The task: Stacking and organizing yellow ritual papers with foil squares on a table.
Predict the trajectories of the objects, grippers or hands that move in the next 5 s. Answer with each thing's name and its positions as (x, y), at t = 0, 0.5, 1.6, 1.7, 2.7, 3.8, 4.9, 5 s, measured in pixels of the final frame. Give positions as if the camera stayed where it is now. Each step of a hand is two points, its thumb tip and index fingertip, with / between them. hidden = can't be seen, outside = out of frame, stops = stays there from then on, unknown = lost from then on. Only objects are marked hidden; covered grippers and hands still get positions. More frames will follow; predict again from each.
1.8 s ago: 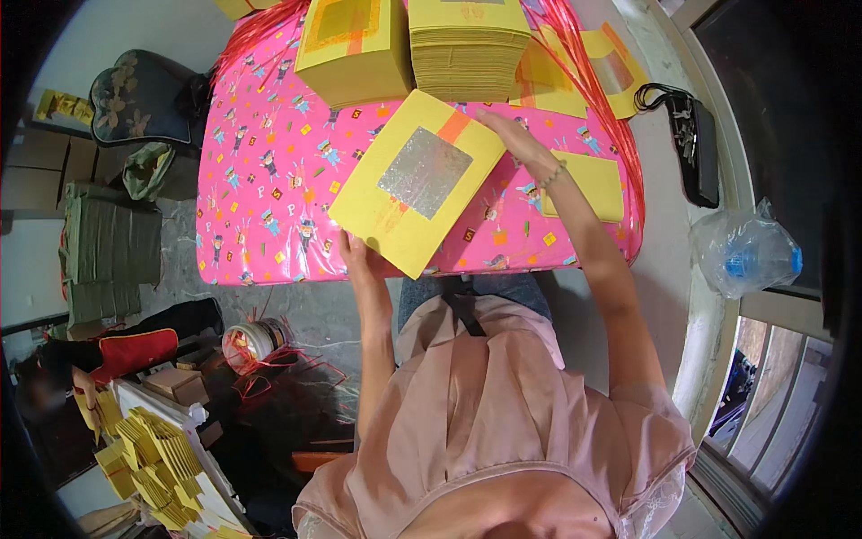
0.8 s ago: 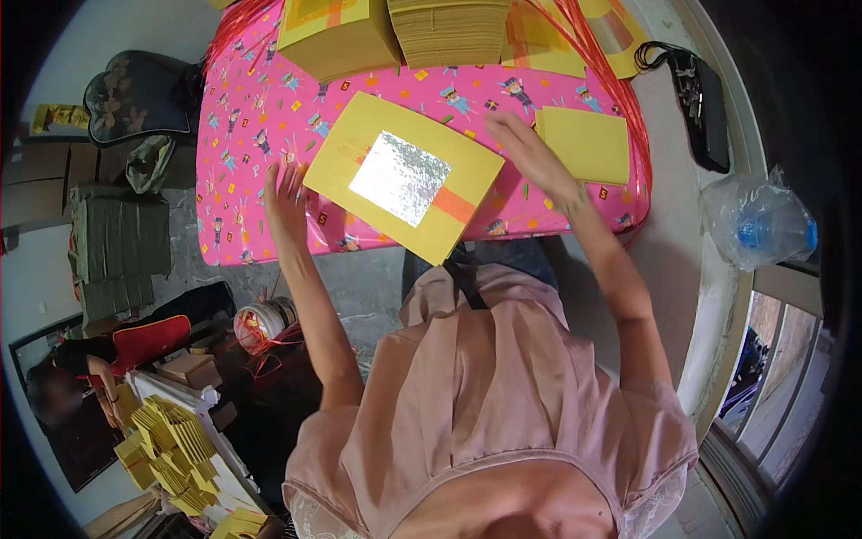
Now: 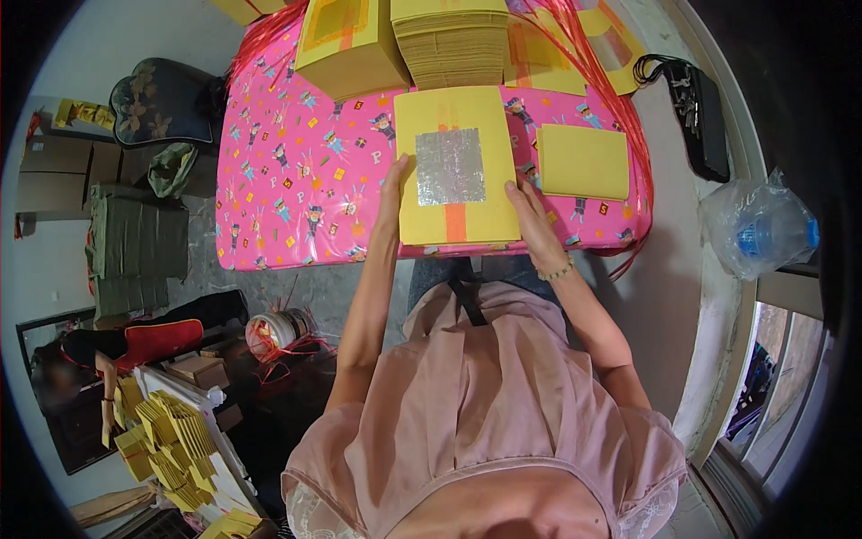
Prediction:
stack of yellow papers with silver foil squares: (454, 168) (466, 145) (451, 149) stops
left hand: (404, 155)/(423, 155) (424, 137)/(431, 126) (454, 221)/(439, 178) (453, 222)/(441, 181) (448, 209)/(449, 195) stops
right hand: (508, 181)/(501, 173) (522, 151)/(510, 154) (510, 213)/(507, 168) (510, 212)/(507, 168) (509, 198)/(510, 192) (505, 209)/(509, 189) (504, 208)/(505, 187) (507, 197)/(507, 185)

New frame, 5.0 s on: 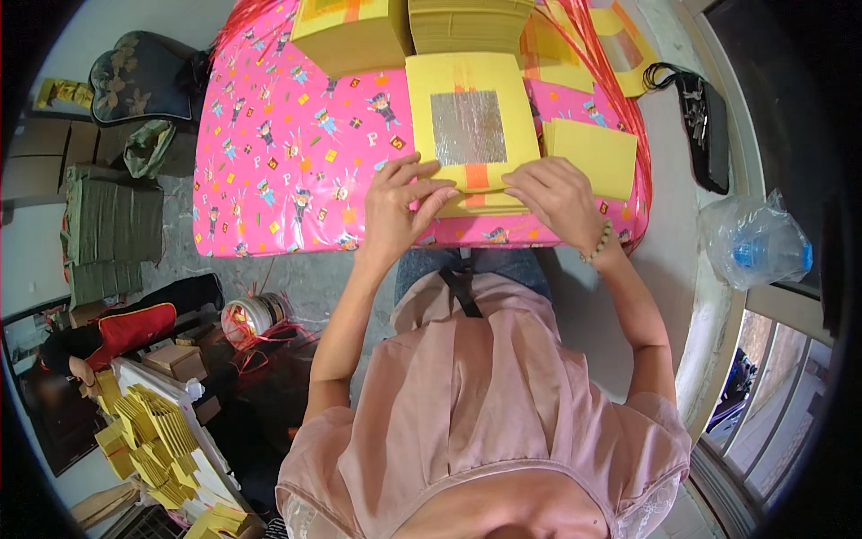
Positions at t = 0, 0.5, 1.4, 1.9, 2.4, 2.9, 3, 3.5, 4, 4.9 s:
thin bundle of yellow foil papers: (469, 125) (466, 103) (472, 105) (469, 110) (471, 110) (468, 89) stops
left hand: (450, 194)/(446, 181) (455, 163)/(407, 112) (448, 146)/(425, 110) (450, 153)/(443, 132) (446, 135)/(406, 100) (496, 159)/(492, 102) (495, 153)/(488, 97) (492, 144)/(488, 90) (497, 146)/(484, 86) (504, 170)/(482, 102)
right hand: (514, 192)/(515, 180) (510, 101)/(506, 94) (497, 149)/(530, 98) (502, 155)/(524, 115) (503, 123)/(512, 114) (492, 80)/(490, 73) (495, 69)/(503, 57) (457, 60)/(452, 58) stops

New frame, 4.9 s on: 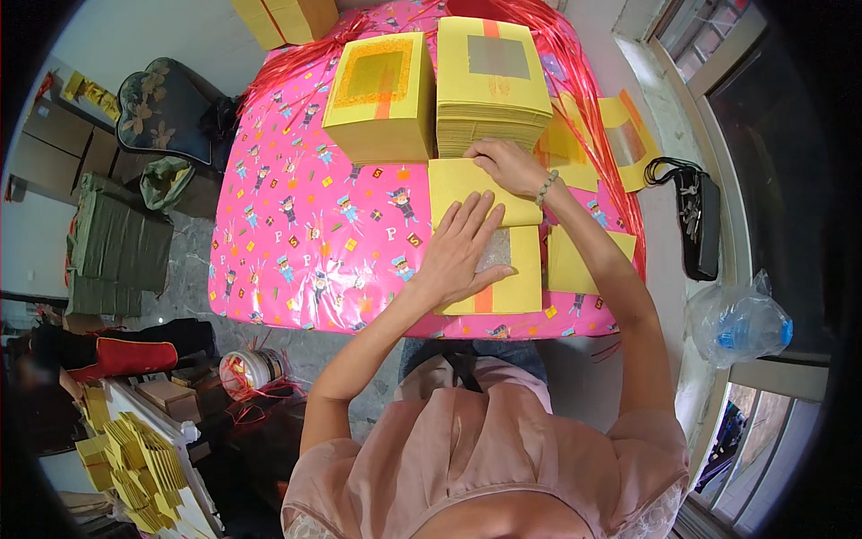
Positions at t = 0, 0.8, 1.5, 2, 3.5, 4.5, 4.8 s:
thin bundle of yellow foil papers: (483, 193) (483, 195) (483, 191) (484, 190) (584, 255) (586, 258) (586, 262)
left hand: (511, 272)/(497, 206) (508, 275)/(496, 210) (484, 271)/(477, 207) (470, 234)/(469, 193) (563, 335)/(570, 292) (573, 326)/(581, 281) (563, 350)/(577, 327)
right hand: (476, 160)/(470, 158) (507, 215)/(498, 187) (496, 260)/(491, 211) (501, 225)/(495, 205) (603, 265)/(614, 246) (611, 264)/(623, 248) (591, 268)/(596, 247)

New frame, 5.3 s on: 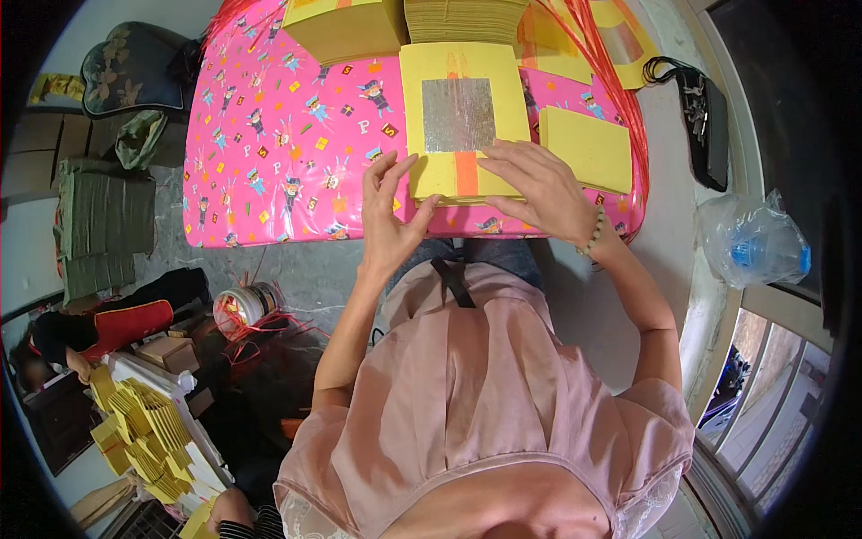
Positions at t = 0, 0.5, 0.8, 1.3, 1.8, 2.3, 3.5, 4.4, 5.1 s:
left hand: (433, 198)/(414, 158) (431, 200)/(413, 161) (434, 197)/(415, 159) (445, 197)/(424, 155) (448, 198)/(428, 155) (448, 191)/(431, 158) (455, 195)/(435, 155) (452, 193)/(439, 161) (463, 194)/(451, 156)

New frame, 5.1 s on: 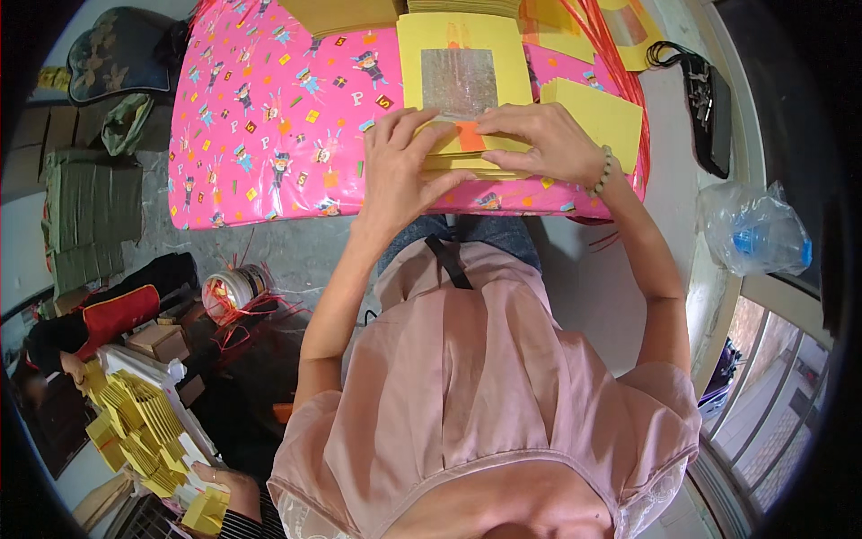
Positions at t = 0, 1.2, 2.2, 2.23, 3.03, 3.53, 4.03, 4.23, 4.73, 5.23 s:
left hand: (461, 168)/(450, 127) (435, 128)/(440, 107) (435, 123)/(439, 104) (435, 123)/(439, 103) (468, 166)/(476, 129) (472, 176)/(475, 125) (472, 175)/(477, 123) (474, 177)/(476, 122) (470, 173)/(477, 128) (468, 172)/(474, 129)
right hand: (493, 155)/(486, 128) (518, 176)/(544, 127) (524, 178)/(539, 130) (525, 177)/(539, 130) (535, 162)/(522, 131) (536, 165)/(523, 134) (534, 150)/(530, 132) (541, 140)/(532, 124) (540, 178)/(539, 145) (535, 173)/(537, 149)

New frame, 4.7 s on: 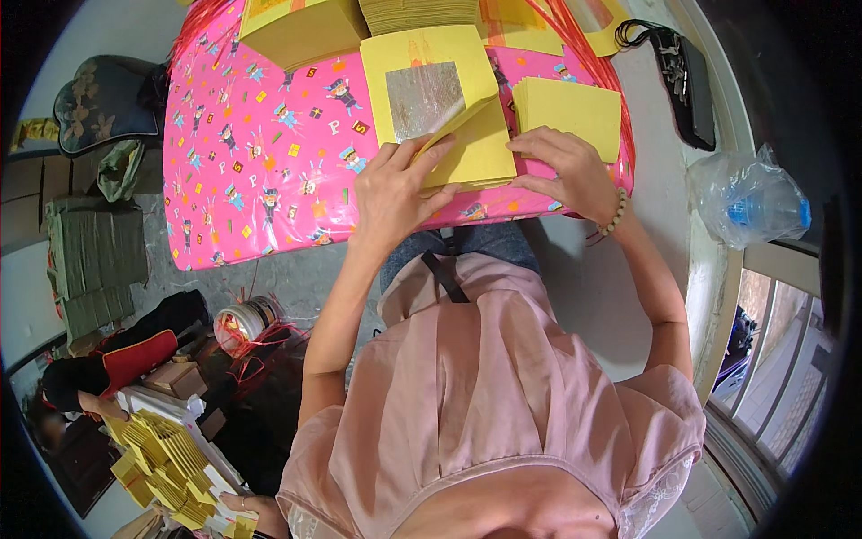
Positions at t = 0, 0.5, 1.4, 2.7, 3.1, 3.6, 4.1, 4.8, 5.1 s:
thin bundle of yellow foil papers: (428, 94) (428, 94) (428, 96) (431, 63) stops
left hand: (451, 186)/(451, 141) (450, 185)/(449, 142) (431, 165)/(446, 124) unknown
right hand: (522, 181)/(516, 148) (516, 177)/(515, 152) (503, 155)/(514, 116) (444, 30)/(443, 19) (419, 45)/(417, 34) (420, 47)/(417, 34) (421, 47)/(415, 29) (447, 113)/(443, 60) (455, 132)/(455, 66)

